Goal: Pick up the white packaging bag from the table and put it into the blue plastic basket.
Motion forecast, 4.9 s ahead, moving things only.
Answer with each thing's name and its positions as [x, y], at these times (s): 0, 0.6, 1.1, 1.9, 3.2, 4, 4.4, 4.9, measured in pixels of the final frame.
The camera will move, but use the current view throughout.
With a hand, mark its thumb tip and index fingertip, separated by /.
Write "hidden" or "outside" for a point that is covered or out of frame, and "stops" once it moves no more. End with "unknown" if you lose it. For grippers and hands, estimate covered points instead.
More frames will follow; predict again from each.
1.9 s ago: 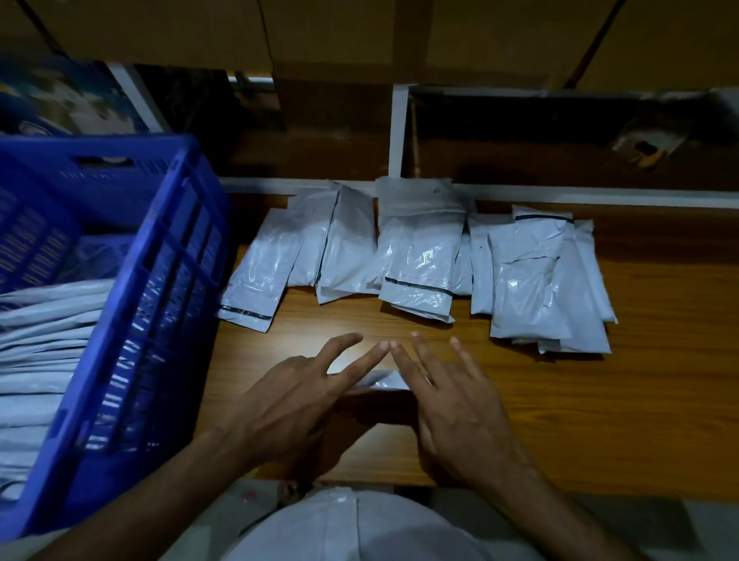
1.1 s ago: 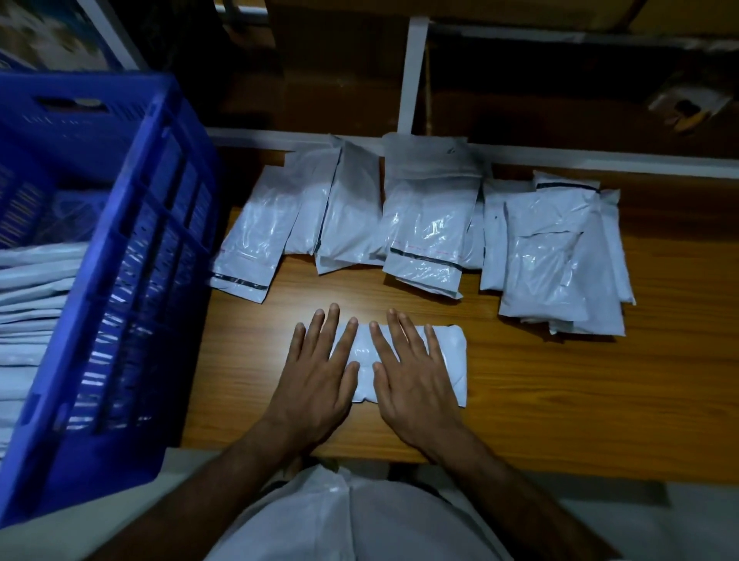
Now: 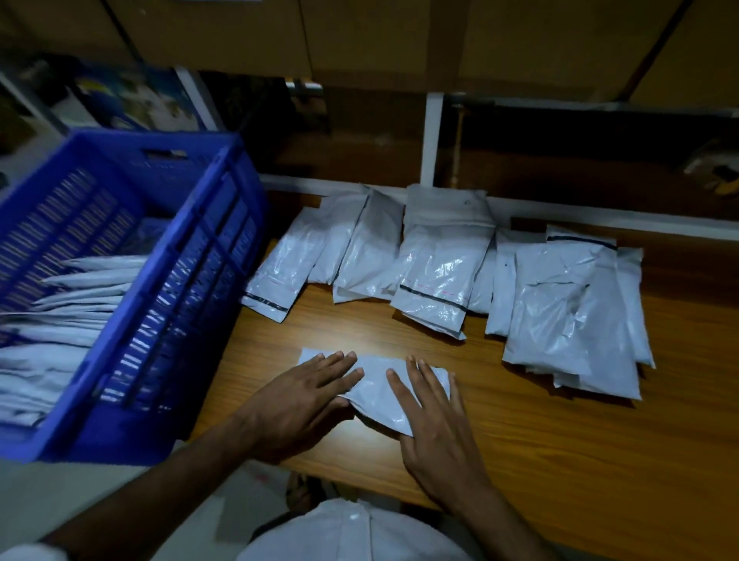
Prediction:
white packaging bag: [375, 387] [252, 268] [92, 222] [149, 271] [109, 262] stops
white packaging bag: [286, 263] [286, 263] [286, 263] [286, 263] [286, 263] [302, 252] [378, 389] [375, 396]
left hand: [347, 400]/[361, 361] [188, 296]/[207, 244] [19, 246]/[63, 216] [104, 278]/[134, 271] [293, 278]/[269, 243] [285, 316]/[281, 276] [319, 430]/[341, 390] [346, 396]/[353, 354]
right hand: [406, 430]/[394, 363] [313, 308]/[272, 243] [114, 243]/[101, 203] [132, 280]/[171, 264] [321, 256]/[311, 229] [331, 272]/[308, 243] [394, 437]/[383, 390] [374, 402]/[380, 359]

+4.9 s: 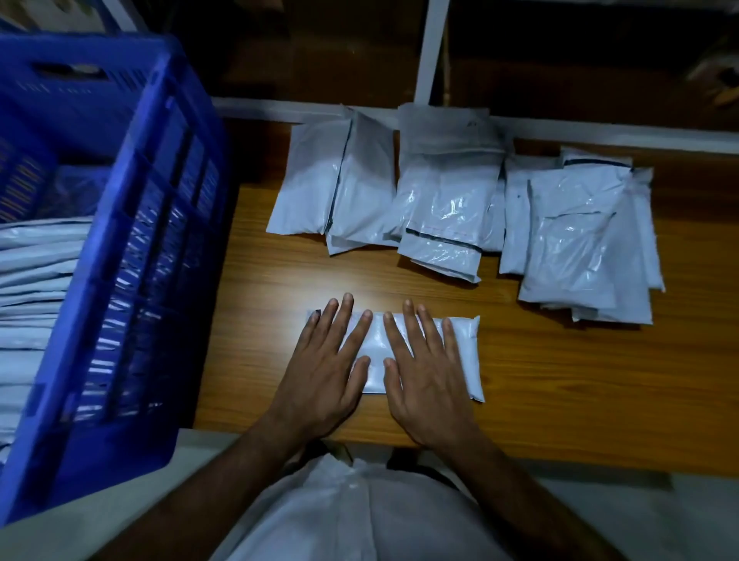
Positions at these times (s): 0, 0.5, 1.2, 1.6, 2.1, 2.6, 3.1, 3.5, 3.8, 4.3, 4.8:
white packaging bag: [393, 354] [393, 355] [400, 358] [411, 346] [404, 362] [415, 356] [407, 355] [418, 356] [418, 345] [324, 231] outside
left hand: [361, 358]/[362, 312] [409, 360]/[412, 315] [391, 392]/[386, 337] [393, 393]/[403, 324] [352, 347]/[390, 283] [378, 367]/[377, 321] [421, 371]/[424, 324] [415, 392]/[410, 328] [405, 374]/[406, 327] [275, 273]/[285, 183] outside
right hand: [392, 360]/[393, 314] [440, 349]/[452, 308] [425, 404]/[431, 339] [441, 376]/[432, 311] [464, 349]/[446, 299] [409, 366]/[406, 321] [460, 360]/[465, 316] [446, 389]/[452, 331] [448, 383]/[435, 328] [382, 283]/[341, 203] [53, 212]/[4, 138]

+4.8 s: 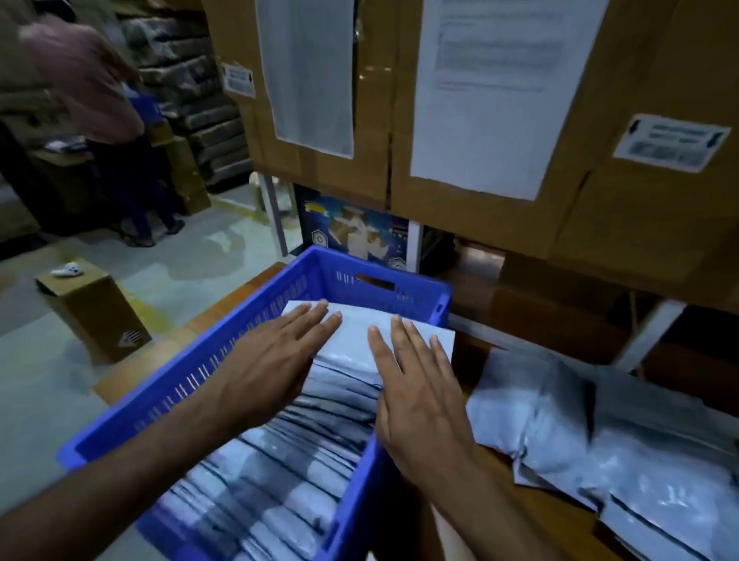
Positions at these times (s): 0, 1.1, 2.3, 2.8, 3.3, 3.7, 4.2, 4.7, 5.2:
white packaging bag: [364, 341] [334, 370] [339, 356] stops
white packaging bag: [506, 399] [506, 399] [506, 399] [496, 392] [567, 525] outside outside outside outside
left hand: [307, 354]/[329, 320] [312, 374]/[324, 370] [529, 444]/[498, 397] [515, 440]/[491, 389] outside/[560, 536] outside outside outside outside
right hand: [390, 389]/[380, 335] [327, 390]/[350, 371] [560, 414]/[540, 380] [523, 407]/[503, 370] outside/[597, 530] outside outside outside outside

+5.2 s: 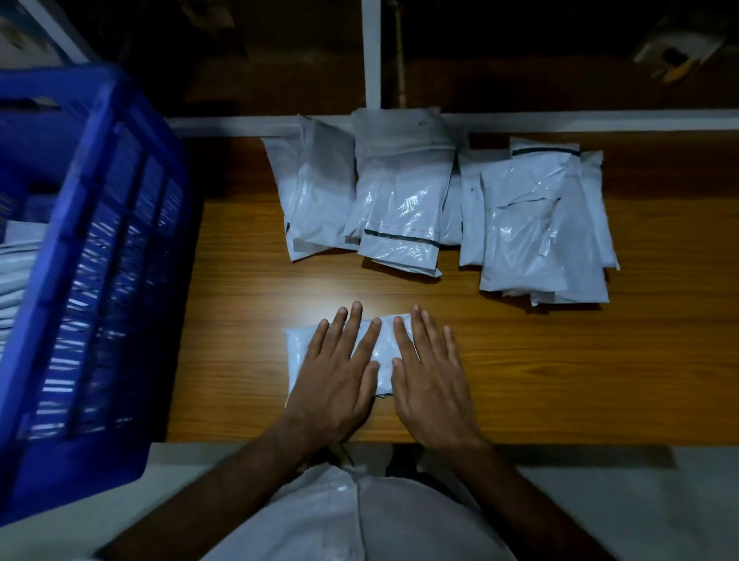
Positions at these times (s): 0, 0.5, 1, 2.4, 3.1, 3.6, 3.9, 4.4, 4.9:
white packaging bag: [352, 357] [351, 357] [349, 349] [339, 348] [344, 350] [333, 314] [278, 255] outside [53, 196]
left hand: [373, 362]/[373, 319] [339, 377]/[333, 331] [329, 389]/[336, 332] [322, 360]/[315, 317] [346, 388]/[340, 323] [299, 344]/[307, 287] [227, 286]/[225, 206] outside outside/[20, 176]
right hand: [401, 360]/[405, 318] [365, 366]/[366, 322] [371, 387]/[369, 326] [347, 350]/[340, 312] [373, 360]/[379, 312] [367, 349]/[341, 281] [314, 292]/[276, 206] [7, 255]/outside [65, 213]/[71, 168]

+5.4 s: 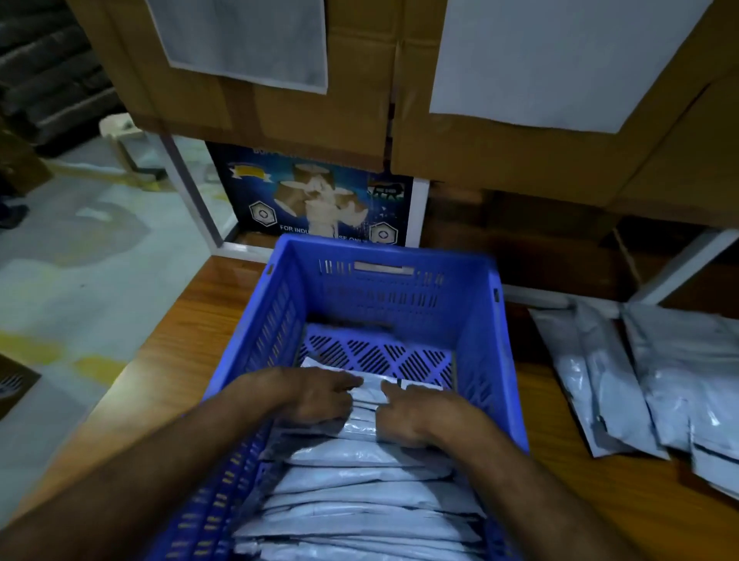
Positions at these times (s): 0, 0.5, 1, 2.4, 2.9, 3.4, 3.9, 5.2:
white packaging bag: [372, 385] [372, 393] [337, 385] stops
white packaging bag: [714, 405] [714, 405] [714, 405] [720, 405] outside outside outside outside
left hand: [348, 397]/[363, 377] [331, 419]/[321, 413] [486, 421]/[449, 362] outside outside outside outside outside
right hand: [376, 414]/[382, 374] [378, 416]/[387, 377] [539, 417]/[510, 343] outside/[736, 394] outside outside outside outside

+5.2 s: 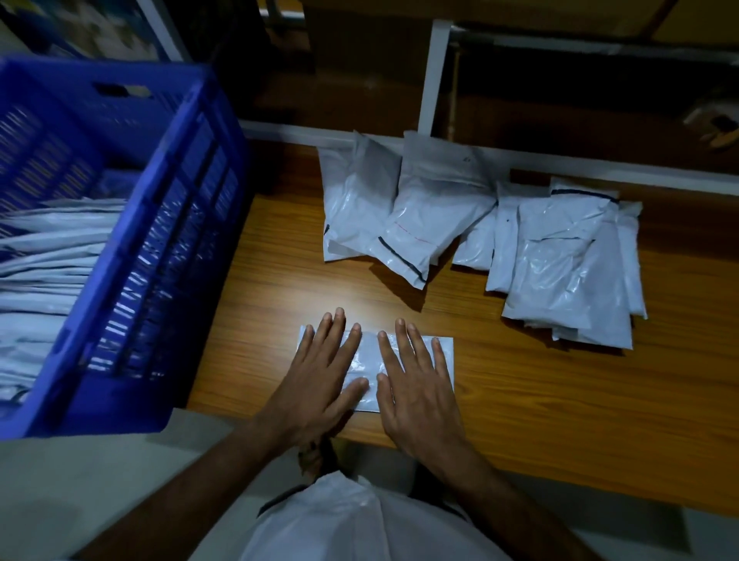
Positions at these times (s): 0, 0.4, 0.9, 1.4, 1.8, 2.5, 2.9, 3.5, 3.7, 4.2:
white packaging bag: [375, 370] [375, 361] [373, 376] [387, 368] [385, 365] [384, 365] [381, 351] [313, 244] [241, 199] [101, 158]
left hand: [365, 379]/[357, 326] [357, 390]/[361, 343] [347, 373]/[373, 309] [355, 366]/[356, 322] [363, 368]/[362, 322] [368, 392]/[371, 337] [350, 360]/[364, 327] [257, 274]/[284, 208] [153, 226]/[182, 176] [36, 180]/[69, 138]
right hand: [382, 373]/[386, 331] [392, 418]/[397, 356] [413, 388]/[406, 319] [380, 371]/[385, 325] [392, 365]/[398, 323] [399, 399]/[419, 336] [395, 378]/[393, 329] [357, 300]/[329, 221] [281, 254]/[250, 184] [104, 178]/[89, 123]

